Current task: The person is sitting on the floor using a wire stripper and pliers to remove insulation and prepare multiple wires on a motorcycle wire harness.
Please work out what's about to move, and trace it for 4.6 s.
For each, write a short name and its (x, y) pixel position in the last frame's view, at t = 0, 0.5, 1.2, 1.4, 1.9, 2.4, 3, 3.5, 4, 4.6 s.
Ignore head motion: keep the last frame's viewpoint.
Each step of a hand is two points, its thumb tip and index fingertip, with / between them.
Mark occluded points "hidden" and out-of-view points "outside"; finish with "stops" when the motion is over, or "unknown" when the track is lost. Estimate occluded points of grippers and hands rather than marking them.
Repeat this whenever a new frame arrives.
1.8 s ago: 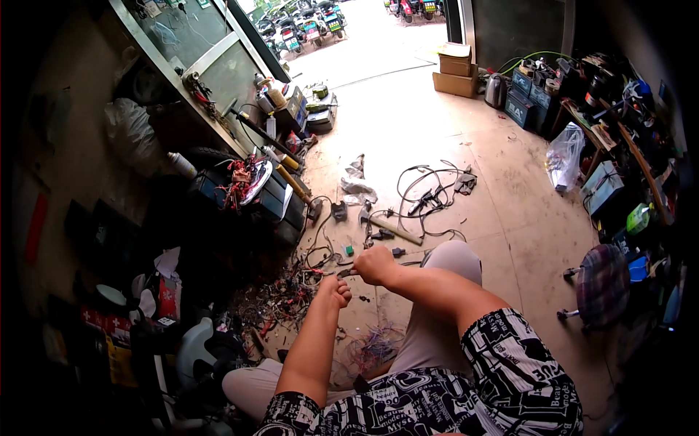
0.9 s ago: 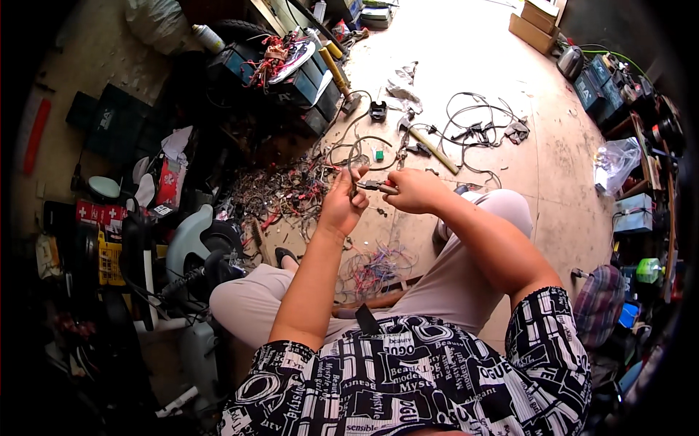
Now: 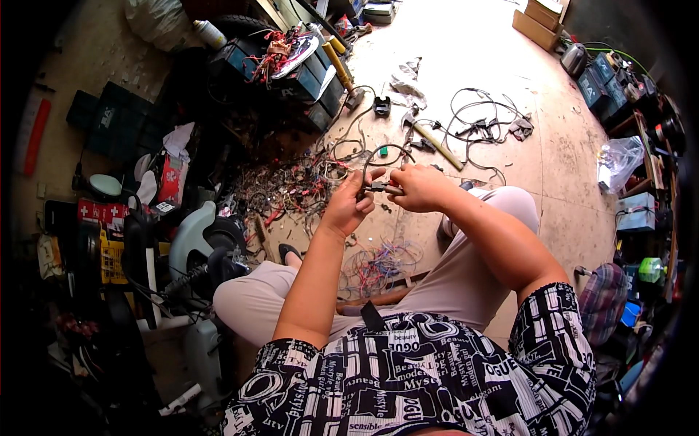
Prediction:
dark-handled pliers: (384, 189) (386, 194) (387, 202) (389, 207) (386, 216) (387, 265) (375, 269) (362, 259) (361, 252) (345, 216)
black sheathed harness cable: hidden hidden hidden hidden hidden hidden hidden (336, 221) (341, 207) (194, 162)
short thin wire: (364, 183) (372, 181) (373, 193) (365, 199) (374, 222) (347, 267) hidden hidden hidden hidden
left hand: (355, 170)/(365, 182) (368, 178)/(376, 185) (368, 190)/(375, 200) (359, 203)/(366, 212) (378, 226)/(385, 227) (330, 265)/(334, 266) (380, 224)/(382, 222) (341, 226)/(337, 218) (343, 215)/(343, 214) (183, 150)/(189, 148)
right hand: (394, 198)/(400, 186) (389, 205)/(403, 200) (396, 202)/(406, 201) (400, 207)/(409, 207) (408, 217)/(405, 216) (401, 265)/(401, 259) (396, 263)/(399, 262) (378, 250)/(380, 245) (375, 245)/(379, 241) (362, 220)/(369, 215)

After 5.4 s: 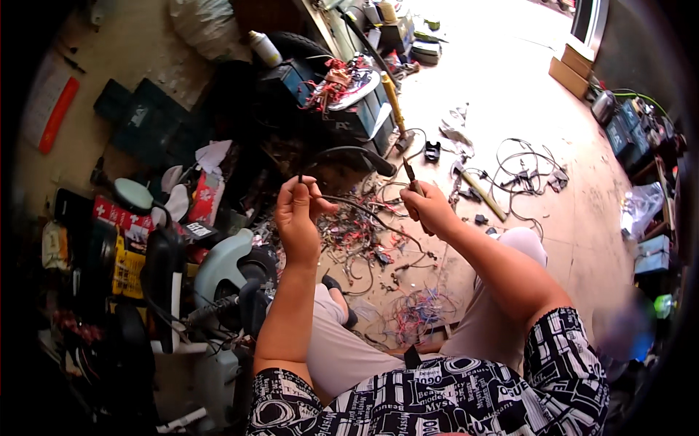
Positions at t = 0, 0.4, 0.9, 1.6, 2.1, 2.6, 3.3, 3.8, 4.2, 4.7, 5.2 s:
dark-handled pliers: (414, 183) (371, 231) (415, 159) (434, 165) (375, 197) (390, 179) (381, 199) (406, 165) (436, 146) (472, 145) (526, 146)
black sheathed harness cable: (304, 180) (278, 177) (380, 203) (301, 180) (322, 173) (344, 182) (360, 205) (359, 199) (373, 209) (377, 210) (374, 231)
thin inner wire strand: hidden hidden hidden hidden hidden hidden hidden (376, 172) (405, 172) (430, 162) (464, 174)
left hand: (300, 186)/(311, 180) (271, 180)/(278, 171) (376, 204)/(388, 212) (295, 177)/(306, 179) (317, 172)/(324, 174) (344, 182)/(332, 181) (361, 185)/(369, 195) (346, 178)/(355, 183) (380, 208)/(383, 217) (381, 208)/(385, 217) (377, 231)/(381, 239)
right hand: (402, 193)/(410, 203) (367, 245)/(369, 248) (410, 153)/(405, 150) (425, 160)/(421, 164) (361, 206)/(364, 209) (378, 191)/(386, 194) (387, 189)/(376, 185) (389, 174)/(392, 167) (419, 152)/(420, 146) (459, 135)/(463, 139) (517, 131)/(518, 139)

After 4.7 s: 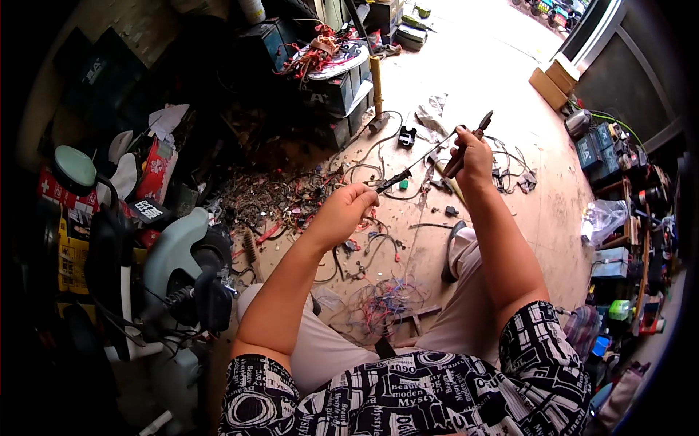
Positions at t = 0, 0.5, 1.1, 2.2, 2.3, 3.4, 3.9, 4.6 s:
dark-handled pliers: (472, 140) (515, 147) (501, 142) (410, 166) (410, 165) (501, 137) (513, 148) (481, 145)
black sheathed harness cable: (369, 196) (365, 219) (320, 202) (358, 184) (358, 184) (344, 209) (305, 207) (337, 196)
thin inner wire strand: (431, 150) (460, 166) (468, 154) hidden hidden hidden hidden hidden
thin inner wire strand: hidden hidden hidden (382, 168) (383, 167) (436, 156) (485, 154) (463, 156)
left hand: (375, 195)/(378, 205) (369, 220)/(372, 229) (318, 201)/(321, 199) (355, 177)/(359, 180) (356, 177)/(360, 180) (345, 208)/(345, 213) (306, 199)/(310, 198) (339, 193)/(335, 189)
right hand: (461, 127)/(463, 132) (509, 132)/(509, 140) (488, 149)/(492, 154) (390, 169)/(390, 174) (391, 168)/(392, 173) (487, 126)/(486, 130) (498, 149)/(500, 147) (471, 154)/(474, 155)

